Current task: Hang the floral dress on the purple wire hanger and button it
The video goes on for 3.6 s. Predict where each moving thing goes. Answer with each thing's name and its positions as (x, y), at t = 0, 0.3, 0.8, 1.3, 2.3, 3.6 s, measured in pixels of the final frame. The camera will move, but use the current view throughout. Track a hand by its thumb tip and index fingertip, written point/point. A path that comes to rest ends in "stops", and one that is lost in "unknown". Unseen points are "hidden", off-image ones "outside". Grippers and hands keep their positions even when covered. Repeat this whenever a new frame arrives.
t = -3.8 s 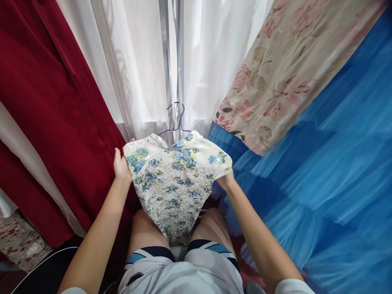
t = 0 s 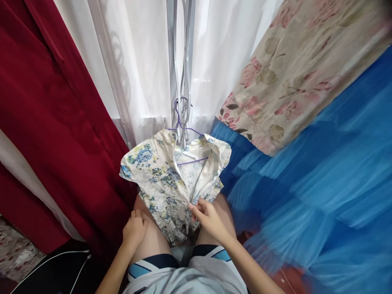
white dress with blue floral print: (175, 181) (172, 180) (174, 177) (177, 174) (181, 177) (209, 194)
left hand: (143, 221)/(142, 220) (176, 229)/(178, 221) (187, 212)/(189, 216) (178, 200)/(179, 199) (137, 169)/(138, 174) (186, 197)/(184, 203)
right hand: (189, 206)/(197, 214) (183, 207)/(188, 214) (189, 188)/(194, 203) (181, 146)/(181, 152) (191, 182)/(196, 190) (230, 138)/(233, 149)

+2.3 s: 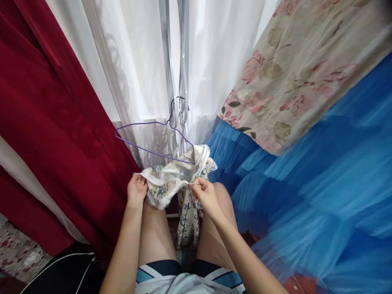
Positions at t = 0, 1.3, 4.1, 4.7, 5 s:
white dress with blue floral print: (181, 180) (209, 198) (178, 175) (185, 189) (182, 188)
purple wire hanger: (167, 131) (175, 133) (192, 117) (190, 131) (190, 131)
left hand: (136, 171)/(137, 176) (185, 201)/(184, 207) unknown
right hand: (190, 185)/(196, 193) (231, 139)/(235, 150) (227, 158)/(239, 138) (233, 190)/(233, 182) (191, 207)/(192, 212)

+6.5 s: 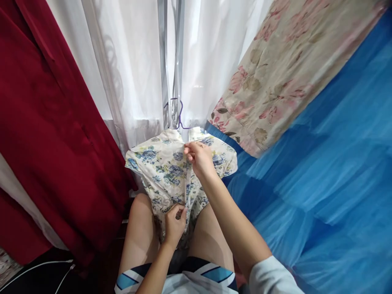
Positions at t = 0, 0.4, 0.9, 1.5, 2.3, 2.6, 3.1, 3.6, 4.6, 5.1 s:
white dress with blue floral print: (178, 176) (180, 171) (182, 176) (194, 183) (198, 218) (191, 209) (167, 186) (165, 183) (176, 182) (180, 181)
left hand: (186, 211)/(187, 215) (177, 189)/(177, 182) (166, 126)/(168, 128) (159, 167)/(161, 168) (194, 207)/(193, 193) (167, 206)/(169, 208) (132, 164)/(135, 166) (123, 162)/(123, 162) (149, 140)/(134, 143) (150, 141)/(154, 153)
right hand: (188, 145)/(188, 148) (191, 141)/(191, 144) (186, 152)/(190, 157) (214, 174)/(215, 179) (193, 193)/(194, 200) (203, 175)/(206, 181) (192, 157)/(196, 164) (188, 158)/(195, 163) (218, 153)/(220, 151) unknown

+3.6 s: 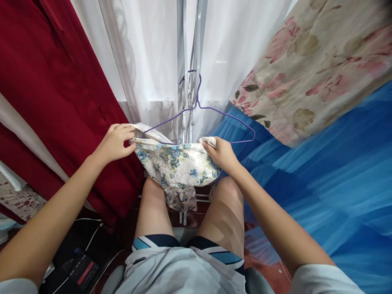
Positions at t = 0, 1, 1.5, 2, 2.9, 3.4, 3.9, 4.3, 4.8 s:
white dress with blue floral print: (178, 167) (189, 168) (193, 166) (193, 162) hidden hidden (173, 171) (176, 173) (178, 166)
purple wire hanger: (197, 116) (197, 116) (197, 116) (197, 116) hidden hidden (184, 110) stops
left hand: (136, 144)/(136, 144) (161, 121)/(145, 124) (163, 123)/(167, 136) (137, 132)/(152, 129) unknown
right hand: (204, 144)/(211, 149) (241, 138)/(243, 137) unknown

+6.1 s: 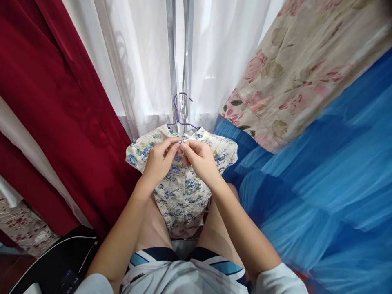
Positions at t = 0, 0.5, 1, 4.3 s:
white dress with blue floral print: (182, 180) (177, 164) (196, 188) hidden
left hand: (179, 149)/(181, 144) (121, 136)/(126, 138) (174, 167)/(176, 171) unknown
right hand: (182, 144)/(181, 155) (184, 170)/(184, 179) (205, 196)/(204, 195) (180, 243)/(155, 197)

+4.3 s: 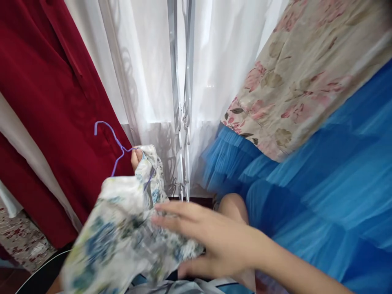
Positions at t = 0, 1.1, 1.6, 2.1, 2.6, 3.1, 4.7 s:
white dress with blue floral print: hidden (182, 191) (184, 188) (187, 191) (197, 184) (187, 181) (193, 185)
right hand: (183, 261)/(157, 211) (221, 167)/(218, 145) (198, 210)/(196, 211) (203, 210)/(201, 217) (193, 212)/(193, 222) (197, 144)/(193, 150) (229, 174)/(227, 181)

